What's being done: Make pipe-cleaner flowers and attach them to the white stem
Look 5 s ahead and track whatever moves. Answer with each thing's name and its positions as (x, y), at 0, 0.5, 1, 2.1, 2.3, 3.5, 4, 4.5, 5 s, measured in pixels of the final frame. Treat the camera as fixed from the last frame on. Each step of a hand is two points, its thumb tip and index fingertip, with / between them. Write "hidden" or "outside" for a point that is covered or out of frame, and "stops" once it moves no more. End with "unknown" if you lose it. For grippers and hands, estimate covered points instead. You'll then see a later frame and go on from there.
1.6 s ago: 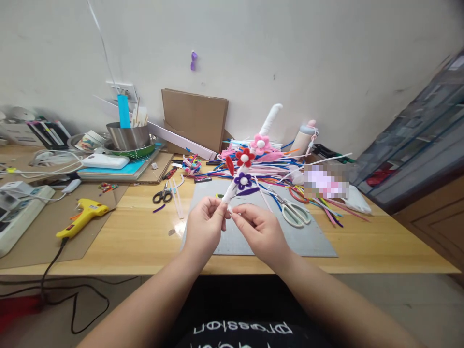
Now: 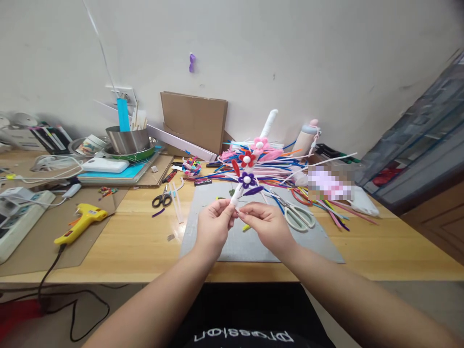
white stem with pipe-cleaner flowers: (239, 191) (243, 188) (254, 190) (257, 187) (257, 186) (240, 190) (242, 192) stops
green pipe-cleaner flower: (231, 192) (231, 192) (231, 192) (236, 192) (236, 190) (227, 198) (228, 203) stops
left hand: (237, 203)/(236, 205) (250, 198)/(249, 200) (257, 199)/(253, 199) (237, 194)/(239, 191) (238, 194)/(240, 190) (229, 194)/(234, 189) (230, 199)/(230, 195) stops
right hand: (240, 214)/(235, 217) (245, 195)/(246, 202) (258, 194)/(258, 200) (258, 191)/(257, 197) (258, 191)/(256, 198) (241, 196)/(239, 203) (243, 199)/(242, 206) (244, 198)/(244, 205) (245, 196)/(245, 204)

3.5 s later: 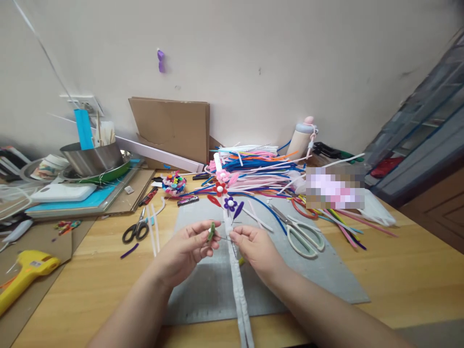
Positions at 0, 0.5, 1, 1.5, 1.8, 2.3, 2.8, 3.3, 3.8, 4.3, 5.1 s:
white stem with pipe-cleaner flowers: (228, 220) (230, 223) (232, 223) (234, 222) (237, 221) (237, 222) stops
green pipe-cleaner flower: (212, 232) (214, 238) (213, 236) (213, 237) (217, 241) (220, 239) (223, 241) (221, 242) (220, 242) (219, 245) (217, 237)
left hand: (211, 234)/(219, 224) (214, 240)/(214, 232) (213, 236)/(213, 230) (215, 239)/(215, 231) (218, 241)/(220, 233) (222, 238)/(218, 234) (224, 241)/(219, 238) (222, 241)/(221, 236) (222, 241)/(222, 240) (222, 241)/(221, 240) (219, 235)/(222, 238)
right hand: (229, 232)/(228, 239) (232, 235)/(232, 242) (234, 233)/(234, 239) (235, 230)/(235, 237) (239, 229)/(240, 237) (238, 233)/(228, 232) (238, 234)/(228, 231) (238, 237)/(229, 234) (239, 240)/(229, 234) (238, 246)/(236, 250) (238, 243)/(233, 244)

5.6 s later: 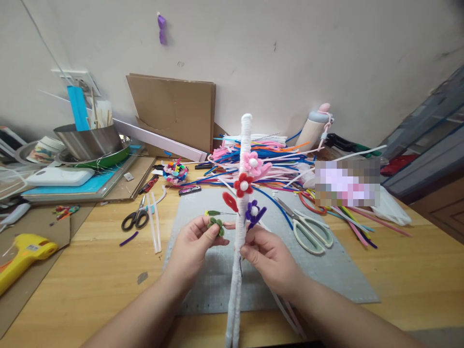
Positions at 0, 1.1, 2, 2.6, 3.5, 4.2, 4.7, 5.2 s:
white stem with pipe-cleaner flowers: (241, 220) (240, 216) (231, 224) (231, 223) (235, 222) (235, 220) (235, 220) (230, 219)
green pipe-cleaner flower: (217, 226) (220, 230) (222, 228) (225, 223) (234, 220) (228, 220) (224, 222) (219, 221)
left hand: (222, 226)/(220, 229) (222, 228)/(223, 229) (234, 237)/(227, 228) (235, 233)/(224, 223) (237, 235)/(229, 230) (241, 234)/(240, 251) (241, 238)/(233, 251) (236, 236)/(229, 250)
right hand: (239, 248)/(240, 252) (238, 227)/(240, 236) (230, 237)/(235, 245) (229, 240)/(235, 244) (233, 232)/(236, 241) (235, 235)/(235, 242) (240, 236)/(235, 244) (238, 238)/(241, 247)

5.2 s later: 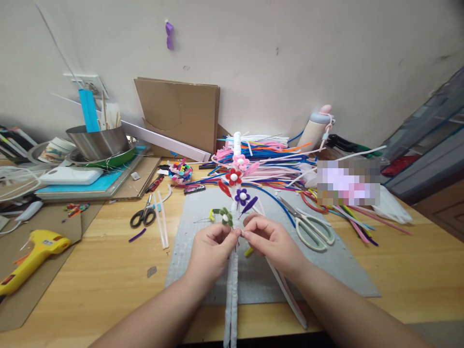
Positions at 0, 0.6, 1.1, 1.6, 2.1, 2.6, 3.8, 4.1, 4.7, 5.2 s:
white stem with pipe-cleaner flowers: (236, 215) (234, 215) (232, 228) (234, 229) (233, 230) (233, 230) (227, 222) stops
green pipe-cleaner flower: (226, 217) (227, 219) (230, 221) (232, 223) (233, 223) (231, 225) (223, 216) stops
left hand: (242, 230)/(236, 244) (238, 233)/(229, 245) (238, 236)/(239, 244) (242, 243)/(240, 245) (242, 243)/(240, 248) (239, 238)/(239, 246) (232, 230)/(233, 235) stops
right hand: (245, 232)/(247, 240) (259, 227)/(257, 232) (230, 224)/(231, 220) (234, 224)/(233, 221) (233, 225)/(236, 219) (232, 224)/(234, 219) (237, 243)/(235, 246) stops

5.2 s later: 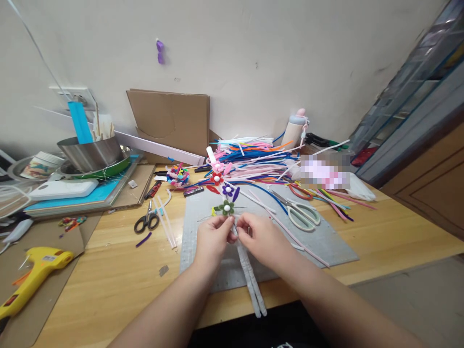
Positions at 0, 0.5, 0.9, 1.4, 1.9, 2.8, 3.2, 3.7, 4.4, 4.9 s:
white stem with pipe-cleaner flowers: (230, 211) (229, 210) (230, 210) (228, 210) (227, 211) (235, 209) (234, 210) (240, 204) (279, 218) (360, 287)
green pipe-cleaner flower: (227, 208) (226, 207) (228, 207) (227, 208) (224, 206) (231, 209) (230, 208) (230, 203) (268, 221) (329, 296)
left hand: (236, 216)/(237, 224) (235, 216)/(236, 224) (235, 218)/(237, 227) (234, 219)/(236, 225) (234, 216)/(234, 223) (241, 219)/(239, 233) (238, 218)/(237, 229) (245, 216)/(247, 220) (254, 229)/(257, 239) (300, 299)/(309, 308)
right hand: (240, 229)/(240, 233) (239, 227)/(237, 231) (234, 224)/(237, 228) (234, 227)/(237, 233) (243, 232)/(231, 227) (233, 209)/(237, 207) (246, 208)/(245, 208) (252, 219)/(246, 219) (296, 245)/(290, 258) (319, 252)/(307, 241)

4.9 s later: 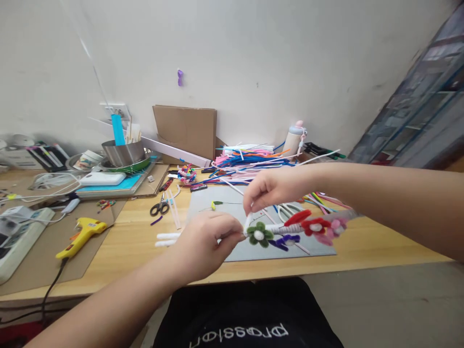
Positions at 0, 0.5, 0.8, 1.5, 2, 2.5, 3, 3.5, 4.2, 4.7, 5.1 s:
white stem with pipe-cleaner flowers: (276, 230) (271, 232) (244, 208) (245, 210) (267, 236) (230, 192) (225, 182) (226, 188) (224, 196) stops
green pipe-cleaner flower: (259, 235) (249, 231) (234, 210) (236, 211) (253, 237) (221, 195) (222, 182) (224, 187) (220, 195) stops
left hand: (243, 235)/(249, 242) (242, 241)/(240, 245) (235, 222)/(231, 228) (229, 222)/(231, 226) (238, 234)/(241, 239) (226, 204)/(223, 210) (230, 190)/(225, 192) (231, 198)/(228, 198) (221, 193)/(218, 192) (223, 201)/(221, 198) (223, 198)/(218, 201)
right hand: (257, 212)/(253, 206) (248, 224)/(245, 232) (240, 229)/(237, 239) (244, 238)/(245, 245) (243, 215)/(242, 218) (231, 216)/(228, 222) (228, 187)/(227, 192) (227, 193)/(224, 200) (225, 200)/(224, 208) (224, 204)/(223, 211) (224, 204)/(223, 211)

